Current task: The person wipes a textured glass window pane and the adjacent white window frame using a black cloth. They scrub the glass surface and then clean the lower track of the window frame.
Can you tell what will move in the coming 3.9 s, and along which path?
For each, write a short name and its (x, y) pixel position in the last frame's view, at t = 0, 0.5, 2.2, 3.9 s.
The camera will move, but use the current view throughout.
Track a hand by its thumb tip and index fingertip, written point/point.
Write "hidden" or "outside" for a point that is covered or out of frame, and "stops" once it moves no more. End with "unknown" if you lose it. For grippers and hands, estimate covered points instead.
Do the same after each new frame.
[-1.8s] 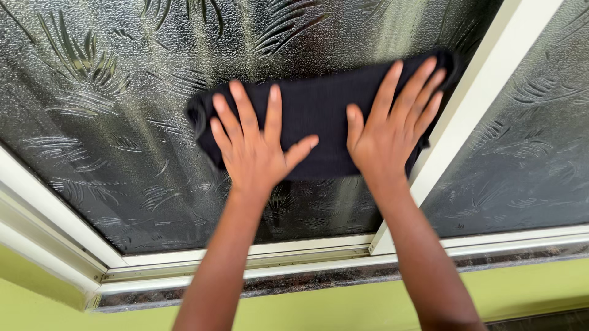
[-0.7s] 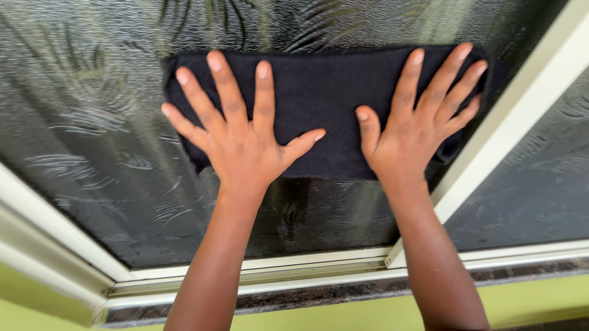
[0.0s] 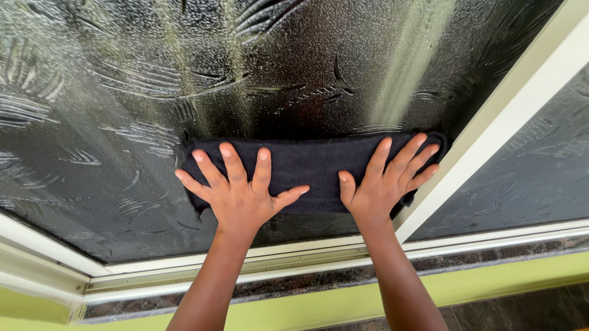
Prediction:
black cloth: (313, 171) (282, 217) (187, 1) (174, 128)
left hand: (303, 187)/(264, 151) (280, 223)/(273, 197) (121, 12)/outside (174, 154)/(131, 109)
right hand: (344, 170)/(389, 137) (307, 217)/(343, 205) outside (199, 162)/(155, 109)

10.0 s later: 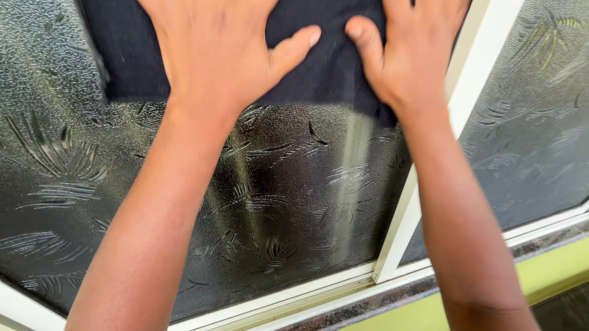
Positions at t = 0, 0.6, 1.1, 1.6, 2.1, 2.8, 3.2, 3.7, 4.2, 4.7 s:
black cloth: hidden (277, 114) (262, 189) (256, 239) (277, 247) (185, 271) (117, 308) outside outside (21, 317)

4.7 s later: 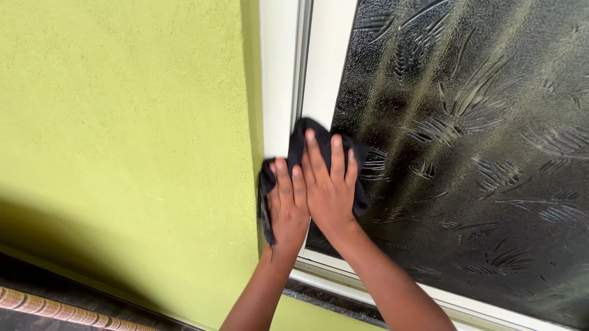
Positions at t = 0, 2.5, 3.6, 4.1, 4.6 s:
black cloth: (311, 177) (339, 82) (308, 236) (294, 258) (302, 278)
left hand: (294, 187)/(292, 167) (316, 83)/(319, 43) (295, 249)/(288, 224) (273, 258)/(270, 242) (298, 281)/(293, 264)

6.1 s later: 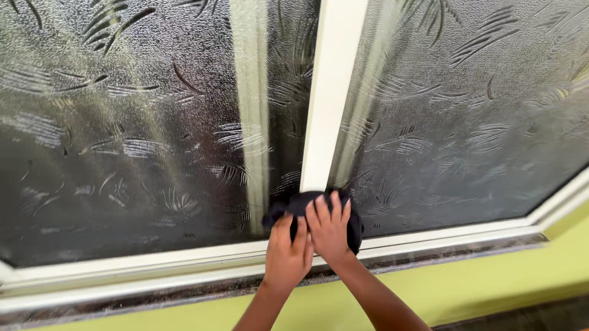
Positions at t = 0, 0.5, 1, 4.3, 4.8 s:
black cloth: (315, 219) (394, 31) (403, 32) outside outside
left hand: (310, 236)/(302, 214) (375, 60)/(367, 37) (386, 38)/outside outside unknown
right hand: (305, 217)/(310, 199) (383, 40)/(392, 8) (406, 19)/outside outside unknown

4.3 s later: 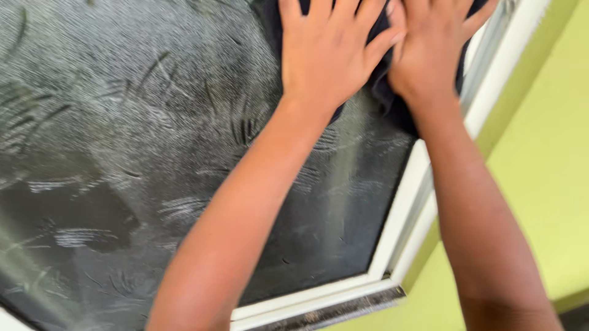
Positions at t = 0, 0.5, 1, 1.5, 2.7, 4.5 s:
black cloth: (373, 51) (395, 48) (417, 45) (372, 167) (171, 77) outside

